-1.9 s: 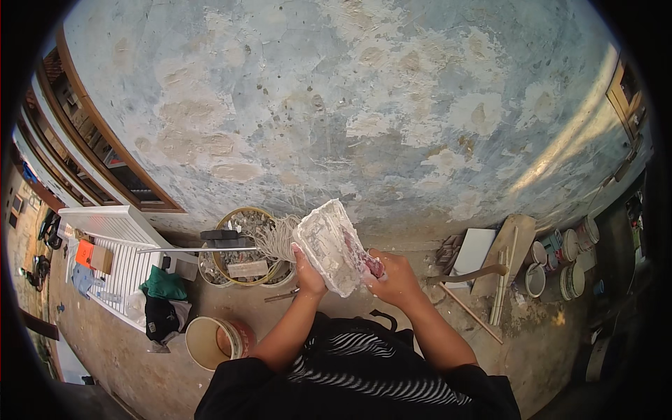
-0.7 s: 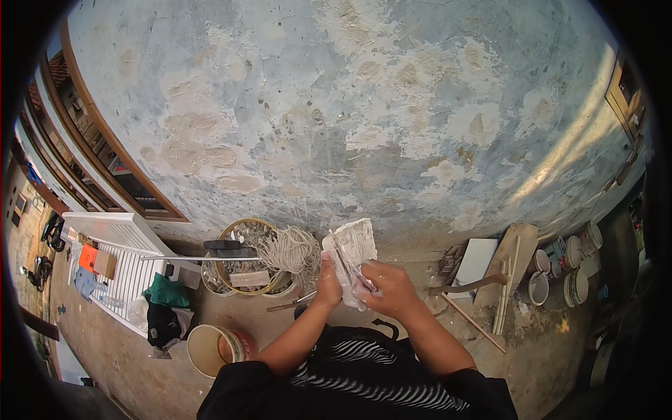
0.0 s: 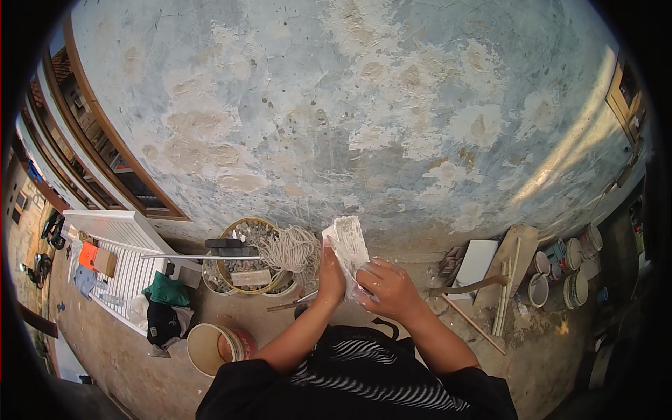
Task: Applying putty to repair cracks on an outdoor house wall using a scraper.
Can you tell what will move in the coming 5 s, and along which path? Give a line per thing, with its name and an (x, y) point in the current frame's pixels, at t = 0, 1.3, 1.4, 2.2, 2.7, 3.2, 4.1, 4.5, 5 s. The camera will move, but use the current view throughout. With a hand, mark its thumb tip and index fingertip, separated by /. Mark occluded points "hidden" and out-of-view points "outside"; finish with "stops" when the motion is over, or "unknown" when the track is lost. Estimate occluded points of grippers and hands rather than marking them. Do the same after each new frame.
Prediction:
putty-covered rectangular plastic tray: (349, 255) (351, 250) (353, 248) (345, 229) (347, 221) (330, 218) (417, 252) (440, 256) (451, 223)
red putty scraper: (361, 283) (399, 243) (400, 239) (407, 222) (345, 235) (337, 241) (433, 288) (472, 287) (504, 238)
left hand: (323, 246)/(338, 237) (308, 234)/(337, 219) (311, 228)/(342, 216) (315, 202)/(346, 203) (314, 196)/(346, 197) (298, 192)/(328, 191) (382, 246)/(408, 233) (422, 263)/(428, 241) (428, 220)/(436, 208)
right hand: (358, 292)/(361, 281) (409, 245)/(403, 242) (410, 242)/(405, 238) (406, 234)/(406, 233) (342, 251)/(348, 245) (339, 260)/(345, 249) (440, 294)/(441, 290) (478, 292)/(472, 290) (513, 245)/(510, 240)

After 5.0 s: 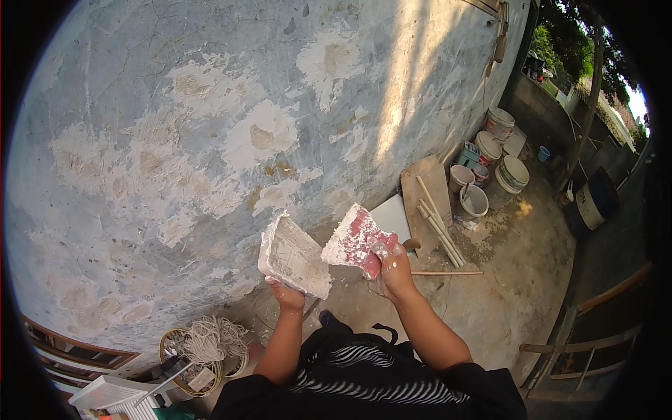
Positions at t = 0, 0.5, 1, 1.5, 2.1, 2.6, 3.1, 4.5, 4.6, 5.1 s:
putty-covered rectangular plastic tray: (294, 257) (278, 223) (248, 240) (247, 242) (244, 248) stops
red putty scraper: (357, 240) (355, 194) (338, 181) (336, 176) (339, 170) (334, 174) (335, 172) (336, 179) (336, 168) (344, 166)
left hand: (262, 277)/(272, 250) (245, 237)/(258, 218) (217, 259)/(225, 237) (218, 263)/(224, 241) (216, 271)/(220, 245) (216, 273)/(221, 249) stops
right hand: (373, 241)/(368, 235) (365, 197)/(360, 196) (345, 181)/(340, 178) (345, 177)/(340, 174) (348, 172)/(342, 169) (341, 171)/(337, 170) (340, 168)/(336, 166) (343, 176)/(338, 174) (344, 167)/(339, 165) (352, 165)/(346, 162)

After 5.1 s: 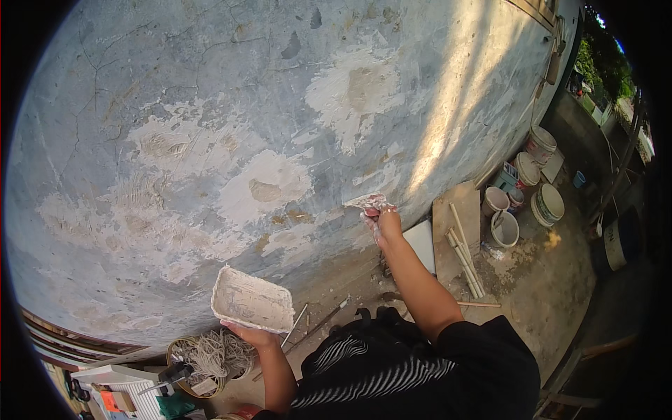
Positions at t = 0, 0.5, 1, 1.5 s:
red putty scraper: (371, 205) (373, 213) (406, 178) (418, 137)
right hand: (379, 205)/(374, 201) (379, 211)/(374, 207) (408, 187)/(407, 181) (412, 149)/(417, 144)

